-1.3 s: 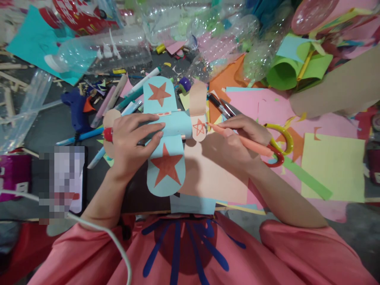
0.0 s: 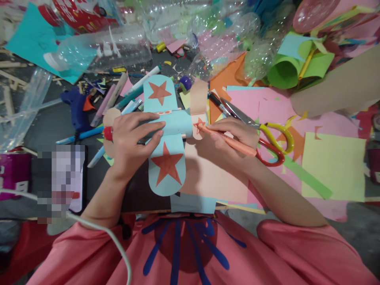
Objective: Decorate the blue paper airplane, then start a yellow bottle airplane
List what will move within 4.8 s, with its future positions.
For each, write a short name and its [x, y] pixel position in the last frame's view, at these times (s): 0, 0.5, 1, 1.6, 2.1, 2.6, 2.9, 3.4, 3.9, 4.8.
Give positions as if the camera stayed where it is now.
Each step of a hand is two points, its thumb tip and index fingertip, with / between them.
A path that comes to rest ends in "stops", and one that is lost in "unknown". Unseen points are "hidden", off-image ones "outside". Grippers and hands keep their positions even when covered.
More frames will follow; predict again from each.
right hand: [209, 136]/[203, 135] [210, 136]/[204, 136] [213, 135]/[206, 135] [214, 134]/[206, 134] [215, 135]/[206, 136] [215, 135]/[207, 138] [215, 136]/[208, 138] [217, 134]/[211, 134] [210, 135]/[204, 137] [213, 137]/[207, 141]

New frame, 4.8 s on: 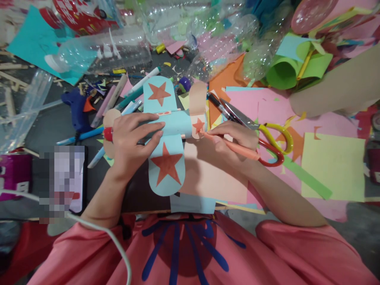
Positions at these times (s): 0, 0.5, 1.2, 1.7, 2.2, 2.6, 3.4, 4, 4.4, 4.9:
blue bottle airplane with red stars: [163, 126] [163, 126] [163, 126] [163, 126] [164, 126] [164, 126] [170, 126] outside outside outside
orange marker: [230, 146] [234, 146] [233, 144] [234, 144] [244, 141] [227, 127] [220, 124] [279, 40] [232, 112] [200, 147]
left hand: [160, 128]/[164, 128] [161, 130]/[165, 128] [161, 131]/[164, 128] [160, 129]/[165, 128] [161, 131]/[165, 127] [161, 131]/[165, 126] [158, 136]/[168, 128] [146, 137]/[150, 113] [161, 133]/[168, 124] [139, 121]/[137, 120]
right hand: [212, 137]/[207, 141] [217, 137]/[208, 140] [217, 136]/[209, 141] [218, 136]/[210, 139] [232, 132]/[218, 126] [206, 136]/[212, 119] [203, 142]/[204, 115] [242, 56]/[273, 11] [217, 106]/[221, 81] [184, 149]/[182, 142]

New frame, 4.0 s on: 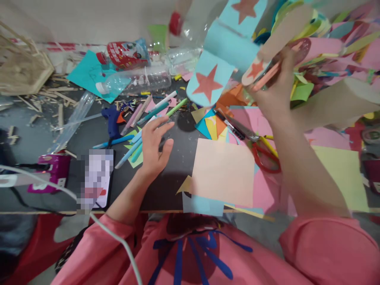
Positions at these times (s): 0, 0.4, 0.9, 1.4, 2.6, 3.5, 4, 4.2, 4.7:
blue bottle airplane with red stars: [224, 44] [242, 40] stops
orange marker: [270, 73] [236, 125] [209, 153] [217, 134] [203, 152] [168, 121] [169, 122] [166, 125] [166, 125]
translucent marker cap: hidden hidden hidden [156, 137] [182, 156] hidden hidden [156, 135] [156, 135]
peach paper sheet: [223, 173] [223, 173] [223, 173] [223, 173] [223, 173] [221, 172] [233, 112] stops
light blue paper sheet: [202, 206] [202, 206] [202, 206] [202, 206] [202, 206] [202, 206] [202, 206] [207, 183] [187, 171]
left hand: [171, 141]/[175, 124] [180, 140]/[184, 133] [159, 131]/[157, 130] [159, 135]/[160, 133] [197, 155]/[198, 144] [174, 134]/[176, 121] [179, 138]/[183, 126] [202, 170]/[208, 162] [175, 159]/[182, 143]
right hand: [243, 83]/[264, 56] [224, 120]/[227, 101] [197, 154]/[195, 148] [214, 129]/[211, 131] [202, 152]/[198, 153] [224, 154]/[226, 156] [240, 114]/[246, 96] [216, 159]/[210, 156] [213, 172]/[213, 149]

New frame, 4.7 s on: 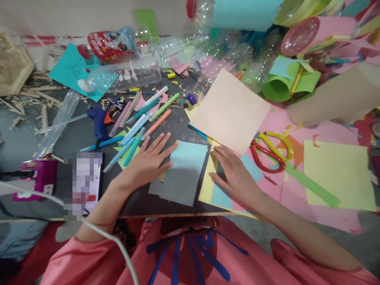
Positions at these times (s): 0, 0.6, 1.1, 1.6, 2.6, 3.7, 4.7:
light blue paper sheet: [183, 172] [177, 163] stops
large yellow paper sheet: hidden hidden hidden hidden [204, 149] [206, 154] [204, 166]
yellow paper sheet with cut edge: [207, 180] [207, 180] [210, 187] [199, 183] [205, 188] [223, 214] [223, 214]
left hand: [170, 160]/[177, 142] [197, 174]/[204, 164] [214, 173]/[223, 153] [180, 153]/[190, 138] [189, 168]/[192, 166] [217, 180]/[208, 186] [211, 162]/[190, 164]
right hand: [209, 173]/[209, 149] [208, 181]/[215, 154] [206, 189]/[213, 153] [204, 184]/[211, 151] [204, 199]/[207, 159] [217, 190]/[218, 160] [214, 171]/[216, 175]

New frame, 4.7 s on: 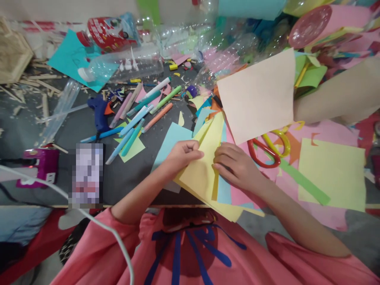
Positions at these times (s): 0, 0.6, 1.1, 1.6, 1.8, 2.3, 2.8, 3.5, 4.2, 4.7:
light blue paper sheet: [170, 150] [170, 150] [170, 150] [170, 150] [152, 179] [182, 171] [211, 154] hidden hidden hidden
large yellow paper sheet: [203, 158] [168, 153] [172, 135] [176, 120] [194, 114] [195, 129] [187, 128] [198, 136] [198, 138] [194, 138]
black pen: [228, 114] [228, 114] [193, 101] stops
left hand: [210, 155]/[189, 157] [136, 139]/[128, 148] unknown
right hand: [213, 164]/[214, 168] [205, 146]/[198, 136] [192, 124]/[192, 112] unknown

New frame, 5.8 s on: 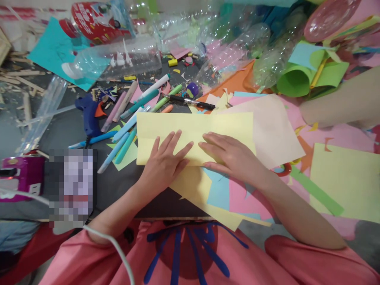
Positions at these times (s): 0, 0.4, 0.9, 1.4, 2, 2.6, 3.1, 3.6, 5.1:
left hand: [184, 158]/[193, 144] [184, 156]/[192, 140] [185, 154]/[192, 139] stops
right hand: [203, 162]/[198, 146] [205, 161]/[199, 149] [205, 158]/[199, 148] [205, 158]/[199, 148] [203, 164]/[194, 161] [204, 165]/[194, 161] [201, 163]/[197, 146] [202, 161]/[198, 146] [247, 174]/[241, 173]

